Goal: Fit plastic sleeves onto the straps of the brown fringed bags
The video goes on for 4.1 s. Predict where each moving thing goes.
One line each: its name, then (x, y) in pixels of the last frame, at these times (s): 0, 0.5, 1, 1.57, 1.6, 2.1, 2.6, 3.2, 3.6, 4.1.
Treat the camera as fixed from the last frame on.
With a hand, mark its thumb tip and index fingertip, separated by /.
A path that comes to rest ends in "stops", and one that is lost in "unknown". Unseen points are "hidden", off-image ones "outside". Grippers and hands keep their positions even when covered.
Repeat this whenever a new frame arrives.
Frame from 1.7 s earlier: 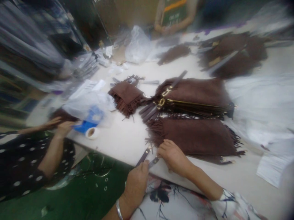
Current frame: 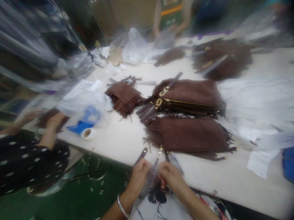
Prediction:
clear plastic strap sleeve: (150, 181) (151, 181) (146, 177) (147, 179) (147, 179) (149, 178) (149, 178) (156, 172) (154, 169) (146, 176)
left hand: (151, 163)/(150, 169) (153, 166)/(152, 167) (151, 165)/(152, 170) (151, 164)/(154, 164) (151, 164)/(154, 162) (153, 159)/(156, 159) (159, 151)/(160, 156) (159, 146)/(162, 151) (156, 148)/(160, 153) (157, 154)/(156, 158)
right hand: (158, 167)/(160, 173) (159, 165)/(161, 173) (165, 155)/(158, 151) (160, 151)/(161, 152) (160, 150)/(161, 152) (160, 152)/(161, 154) (161, 152)/(163, 154) (170, 154)/(167, 153) (166, 154)/(164, 157) (164, 148)/(159, 146)

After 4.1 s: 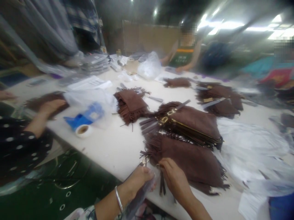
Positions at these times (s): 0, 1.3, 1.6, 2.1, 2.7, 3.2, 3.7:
brown fringed bag with wrist strap: (187, 161) (195, 165) (192, 164) (191, 163) (190, 164) (190, 163) (187, 161)
clear plastic strap sleeve: (140, 197) (134, 199) (138, 193) (146, 191) (140, 189) (140, 194) (142, 194)
left hand: (156, 173)/(153, 178) (165, 168)/(162, 173) (165, 167)/(162, 173) (158, 170)/(156, 176) (156, 171)/(157, 173) (155, 172)/(156, 174) (158, 174)/(155, 172)
right hand: (164, 168)/(158, 165) (165, 170)/(162, 162) (165, 167)/(162, 162) (165, 165)/(162, 161) (166, 166)/(162, 165) (163, 173)/(158, 172) (160, 172)/(158, 169)

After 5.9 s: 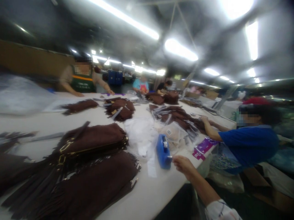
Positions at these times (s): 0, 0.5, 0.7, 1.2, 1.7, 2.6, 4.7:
brown fringed bag with wrist strap: hidden hidden (96, 187) (92, 189) (90, 190) (90, 191) (96, 185)
right hand: (173, 158)/(174, 160) (153, 174)/(155, 177) (105, 218)/outside outside outside outside outside

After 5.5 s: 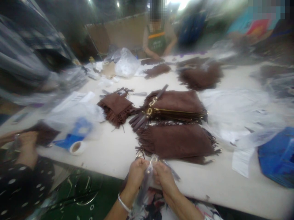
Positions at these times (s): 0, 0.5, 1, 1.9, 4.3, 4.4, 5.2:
clear plastic strap sleeve: (145, 186) (146, 189) (148, 191) (152, 194) hidden hidden (143, 195)
left hand: (148, 162)/(148, 167) (153, 164)/(150, 167) (153, 164)/(154, 167) (157, 168)/(156, 172) unknown
right hand: (153, 162)/(155, 169) (154, 162)/(156, 169) (154, 161)/(153, 168) (156, 163)/(154, 170) (222, 149)/(218, 142) (204, 154)/(200, 153) (158, 168)/(153, 168)

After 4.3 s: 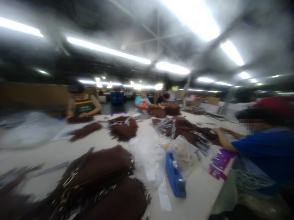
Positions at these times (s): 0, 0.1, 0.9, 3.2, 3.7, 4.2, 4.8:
right hand: (139, 197)/(138, 190) (131, 215)/(130, 217) outside unknown

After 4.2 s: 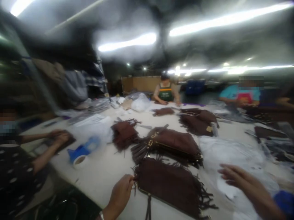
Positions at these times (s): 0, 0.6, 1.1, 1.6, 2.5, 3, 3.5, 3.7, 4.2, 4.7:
left hand: (133, 182)/(136, 182) (134, 188)/(138, 181) unknown
right hand: (217, 170)/(211, 170) (164, 199)/(159, 185) (162, 200)/(161, 184) outside outside outside outside outside outside outside

